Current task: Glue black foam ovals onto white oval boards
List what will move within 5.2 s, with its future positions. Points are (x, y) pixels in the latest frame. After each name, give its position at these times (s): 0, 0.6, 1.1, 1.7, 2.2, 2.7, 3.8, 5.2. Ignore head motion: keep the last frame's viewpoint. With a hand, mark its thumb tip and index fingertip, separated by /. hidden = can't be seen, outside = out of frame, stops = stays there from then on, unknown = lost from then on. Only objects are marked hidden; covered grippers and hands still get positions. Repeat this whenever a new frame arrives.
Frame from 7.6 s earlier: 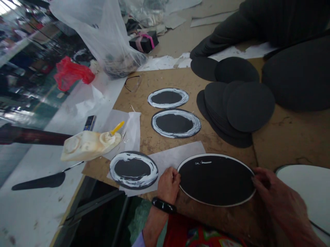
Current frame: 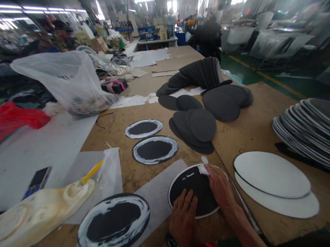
white wiping cloth: (204, 167) (198, 171) (193, 177) (198, 175) (196, 179) (186, 183) (232, 135) (244, 130)
right hand: (211, 173)/(204, 165) (203, 178)/(193, 172) (194, 184)/(185, 178) (201, 174)/(200, 171) (194, 186)/(195, 176) (192, 184)/(184, 179) (246, 136)/(245, 127) (251, 182)/(251, 166)

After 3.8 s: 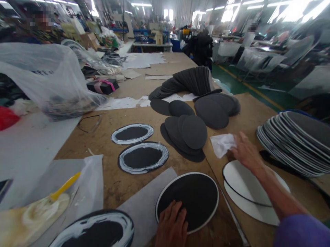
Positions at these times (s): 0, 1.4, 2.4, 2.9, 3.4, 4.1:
white wiping cloth: (223, 144) (233, 141) stops
white oval board: (253, 184) (253, 184) (258, 200) outside (227, 240) (195, 205)
left hand: (185, 221)/(187, 211) (181, 224)/(188, 212) outside/(223, 237) outside/(219, 244) (182, 236)/outside (158, 211)/(159, 223)
right hand: (236, 146)/(235, 137) (240, 192)/(240, 176) (254, 226)/(243, 212) unknown

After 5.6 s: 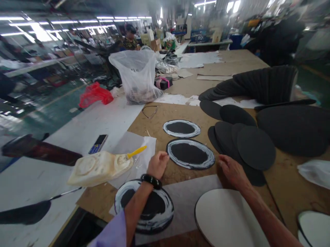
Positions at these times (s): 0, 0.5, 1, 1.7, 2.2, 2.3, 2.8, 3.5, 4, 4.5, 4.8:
black foam oval with glued rim: (190, 154) (189, 153) (191, 154) (211, 165) (262, 221) (263, 226) (247, 237) (242, 224) (238, 218) (243, 221) (241, 222)
left hand: (169, 157)/(169, 158) (168, 143)/(165, 144) (168, 144)/(167, 146) (172, 155)/(171, 156) (205, 197)/(198, 196) (205, 206)/(196, 200) (203, 225)/(200, 231) (201, 214)/(200, 221) stops

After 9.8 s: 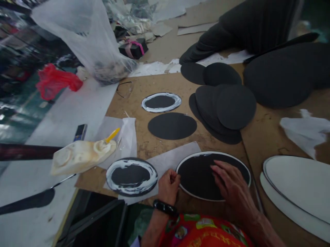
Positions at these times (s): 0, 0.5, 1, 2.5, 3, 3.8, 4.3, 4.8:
white wiping cloth: (306, 132) (306, 132) (306, 132) (306, 132) (286, 126) (198, 153) stops
left hand: (177, 175)/(177, 180) (176, 178)/(178, 173) (203, 192)/(187, 170) (202, 183)/(196, 164) (202, 184)/(196, 164) (208, 187)/(197, 167) stops
right hand: (216, 176)/(211, 167) (192, 182)/(189, 166) (194, 182)/(188, 166) (206, 174)/(207, 157) (289, 131)/(288, 128) (204, 159)/(199, 160) (210, 154)/(199, 150) (205, 149)/(201, 150)

